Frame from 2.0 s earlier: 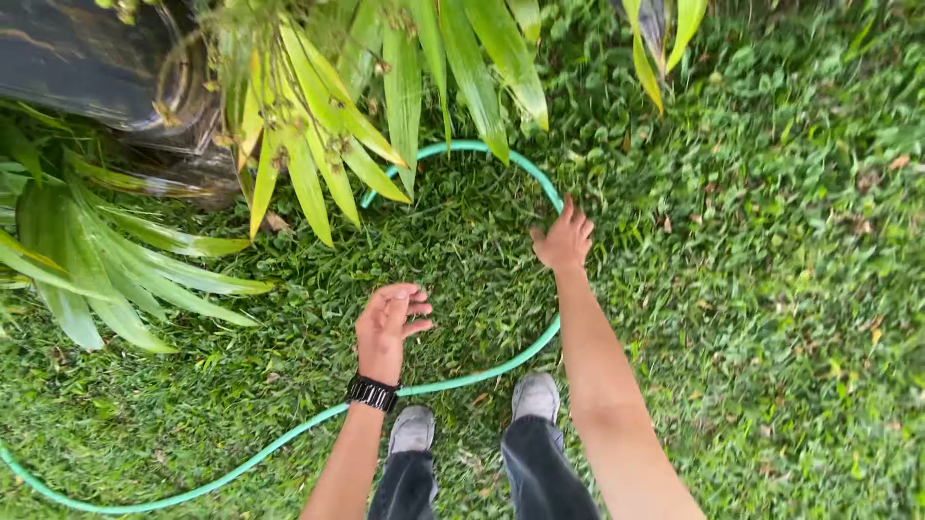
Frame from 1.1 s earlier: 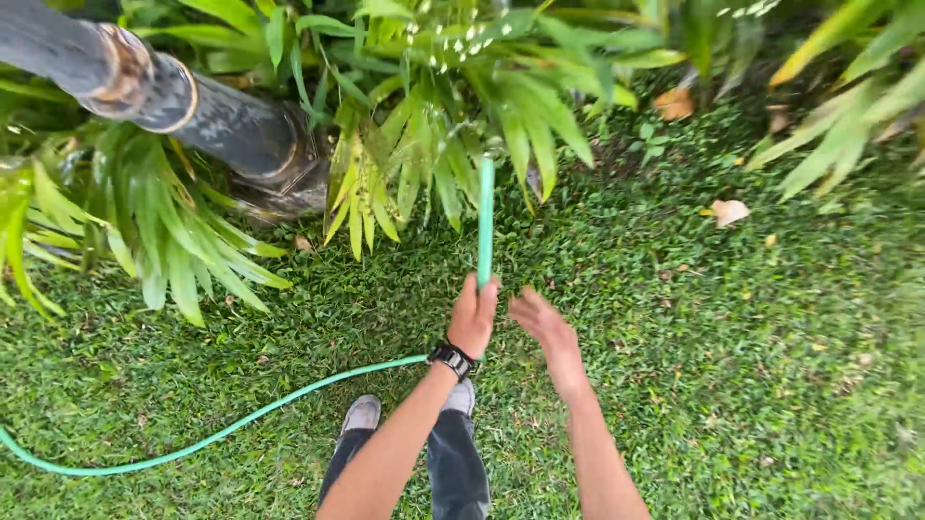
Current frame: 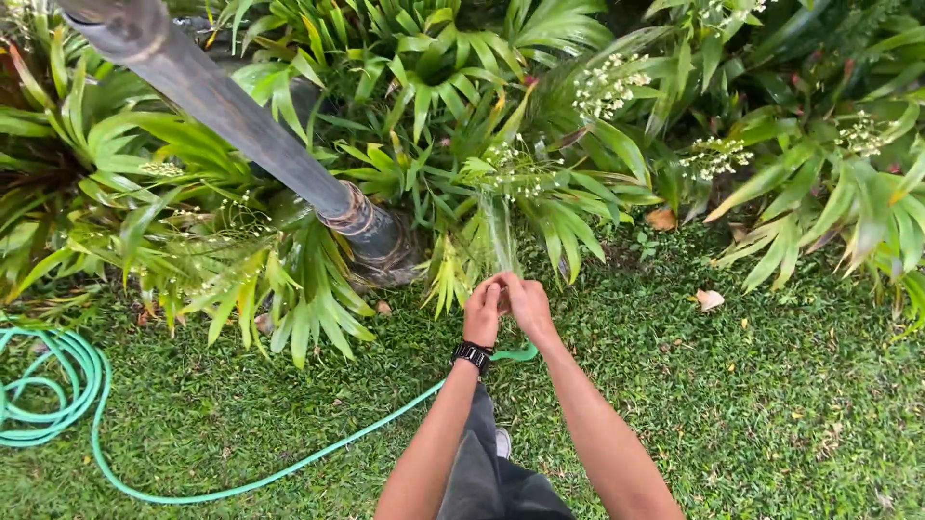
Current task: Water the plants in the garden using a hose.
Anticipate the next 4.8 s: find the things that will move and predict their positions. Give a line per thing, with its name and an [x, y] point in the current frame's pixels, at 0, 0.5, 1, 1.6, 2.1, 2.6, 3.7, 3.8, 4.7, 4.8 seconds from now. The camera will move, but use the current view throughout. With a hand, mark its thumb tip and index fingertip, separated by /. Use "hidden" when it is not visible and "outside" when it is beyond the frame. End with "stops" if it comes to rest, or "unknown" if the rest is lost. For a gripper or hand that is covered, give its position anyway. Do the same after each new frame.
green garden hose: [517, 355] [514, 352] [587, 290] [697, 200] [609, 253] [575, 254] [683, 221] [693, 220] [624, 259] [604, 254]
left hand: [496, 287]/[506, 277] [494, 275]/[498, 261] [554, 223]/[550, 202] [650, 142]/[644, 123] [575, 189]/[565, 177] [547, 195]/[539, 181] [689, 138]/[673, 125] [694, 143]/[681, 131] [612, 172]/[599, 160] [578, 184]/[566, 174]
right hand: [509, 271]/[501, 295] [503, 262]/[497, 294] [563, 203]/[572, 236] [711, 102]/[708, 140] [574, 177]/[577, 204] [544, 188]/[544, 213] [698, 120]/[677, 163] [706, 125]/[680, 159] [629, 184]/[624, 213] [593, 191]/[595, 222]

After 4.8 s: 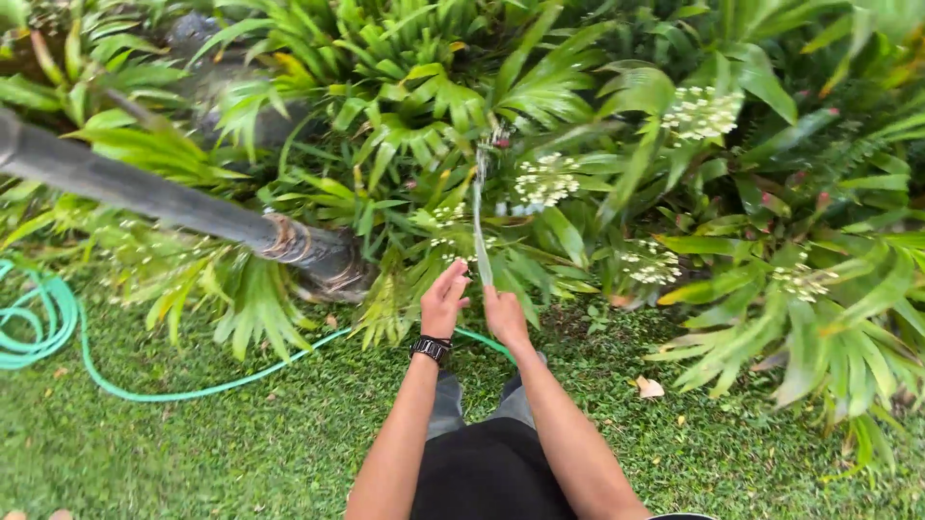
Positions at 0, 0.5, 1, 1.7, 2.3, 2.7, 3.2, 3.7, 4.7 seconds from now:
green garden hose: [488, 342] [426, 341] [460, 379] [504, 386] [543, 448] [530, 459] [447, 443] [439, 486] outside
left hand: [462, 278]/[460, 263] [403, 303]/[405, 288] [456, 320]/[464, 307] [498, 316]/[503, 300] [535, 397]/[536, 376] [502, 417]/[500, 397] [424, 442]/[424, 418] [408, 458]/[413, 434] [576, 478]/[576, 450]
right hand: [489, 282]/[493, 308] [431, 290]/[437, 316] [495, 323]/[485, 347] [540, 339]/[537, 363] [566, 408]/[568, 426] [566, 423]/[561, 443] [460, 458]/[472, 474] [456, 474]/[463, 488] outside

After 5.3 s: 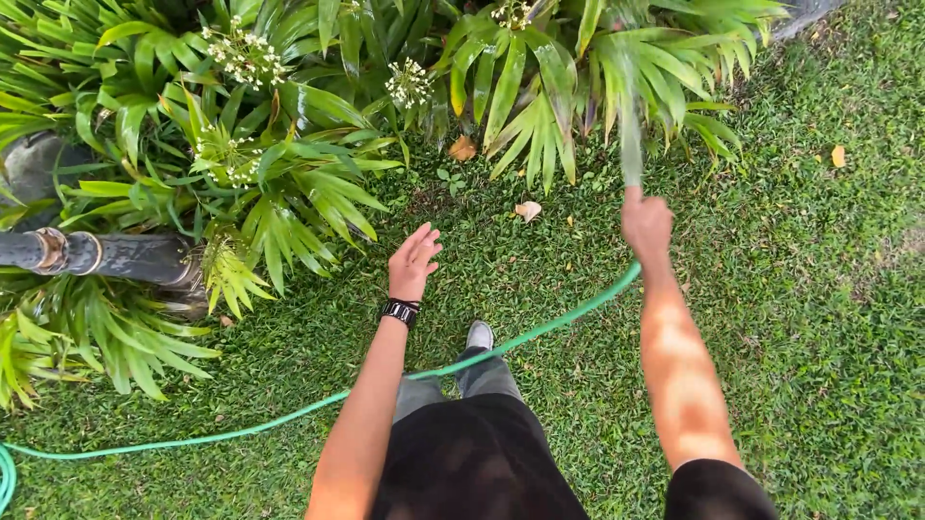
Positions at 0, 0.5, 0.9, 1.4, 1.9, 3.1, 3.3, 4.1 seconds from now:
green garden hose: [578, 312] [462, 301] [426, 305] [358, 283] [341, 289] [439, 299] [452, 300] [461, 295]
left hand: [426, 241]/[426, 225] [432, 245]/[430, 228] [419, 250]/[420, 235] [346, 245]/[353, 230] [319, 246]/[326, 229] [410, 222]/[418, 207] [422, 217]/[428, 203] [447, 218]/[452, 204]
right hand: [633, 183]/[628, 219] [466, 238]/[474, 262] [415, 252]/[420, 270] [351, 231]/[362, 253] [339, 238]/[354, 260] [473, 215]/[475, 244] [483, 230]/[485, 255] [487, 220]/[486, 247]

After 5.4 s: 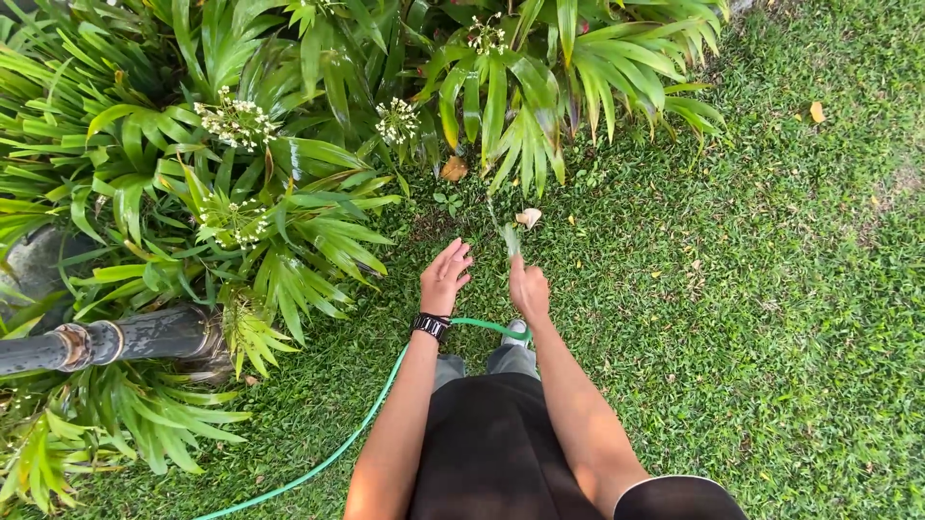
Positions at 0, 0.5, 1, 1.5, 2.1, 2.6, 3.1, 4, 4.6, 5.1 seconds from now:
right hand: [518, 254]/[519, 281] [509, 254]/[510, 274] [498, 248]/[498, 272] [515, 256]/[516, 279] [513, 257]/[519, 280] [507, 254]/[509, 280] [504, 242]/[502, 270] [521, 234]/[514, 261] [511, 248]/[507, 277] [488, 234]/[485, 260]

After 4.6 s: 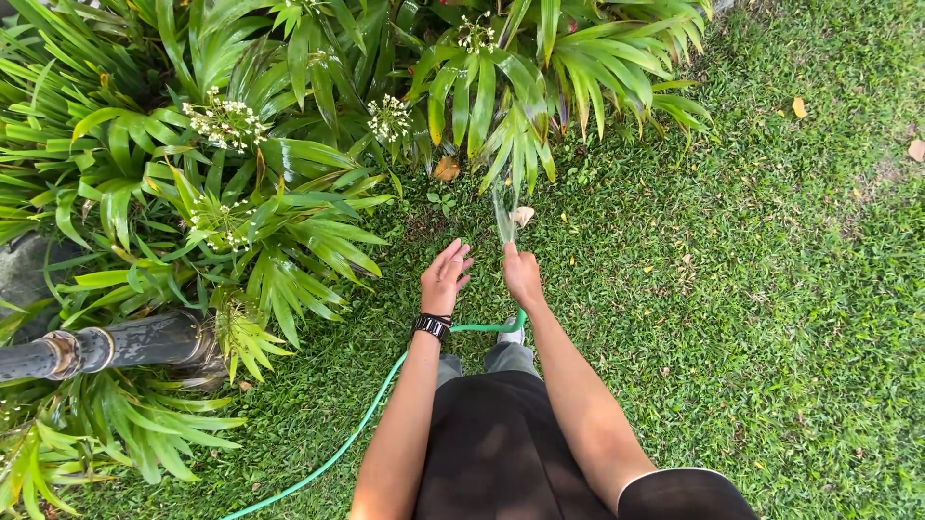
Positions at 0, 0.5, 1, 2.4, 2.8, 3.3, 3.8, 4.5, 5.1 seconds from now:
green garden hose: [496, 328] [487, 313] [480, 323] [550, 302] [541, 321] [539, 330] [529, 342] [506, 310] [499, 326]
left hand: [456, 257]/[457, 241] [467, 260]/[471, 244] [469, 263]/[472, 243] [529, 250]/[526, 227] [517, 237]/[513, 218] [503, 243]/[500, 224] [495, 245]/[493, 229] [496, 247]/[499, 230] [485, 251]/[490, 234]
right hand: [508, 243]/[504, 272] [485, 229]/[482, 255] [476, 239]/[475, 261] [586, 206]/[576, 231] [561, 233]/[553, 260] [560, 242]/[558, 266] [547, 257]/[550, 280] [507, 224]/[504, 245] [506, 235]/[504, 257]

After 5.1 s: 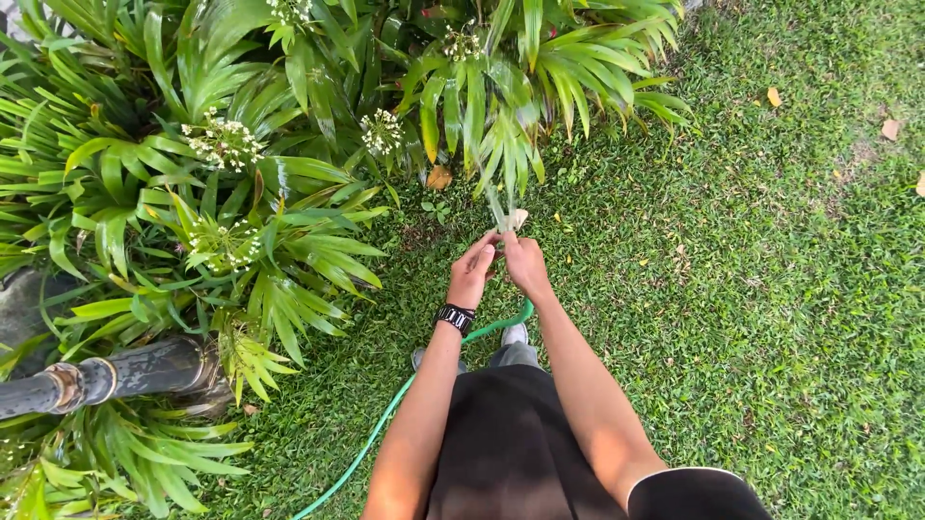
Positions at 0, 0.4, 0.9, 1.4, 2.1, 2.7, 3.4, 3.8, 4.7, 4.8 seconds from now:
green garden hose: [507, 322] [507, 330] [486, 331] [433, 349] [379, 375] [343, 406] [344, 389] [350, 384] [511, 144] [541, 103]
left hand: [489, 248]/[493, 232] [487, 252]/[490, 235] [460, 259]/[462, 243] [381, 277]/[382, 262] [300, 318]/[299, 302] [250, 381]/[248, 367] [272, 370]/[271, 357] [282, 350]/[279, 336] [408, 109]/[404, 99] [417, 79]/[412, 71]
right hand: [508, 232]/[507, 254] [513, 237]/[513, 263] [471, 248]/[476, 268] [385, 270]/[404, 291] [296, 310]/[323, 314] [248, 371]/[285, 370] [264, 362]/[306, 364] [270, 340]/[308, 351] [525, 9]/[534, 49] outside

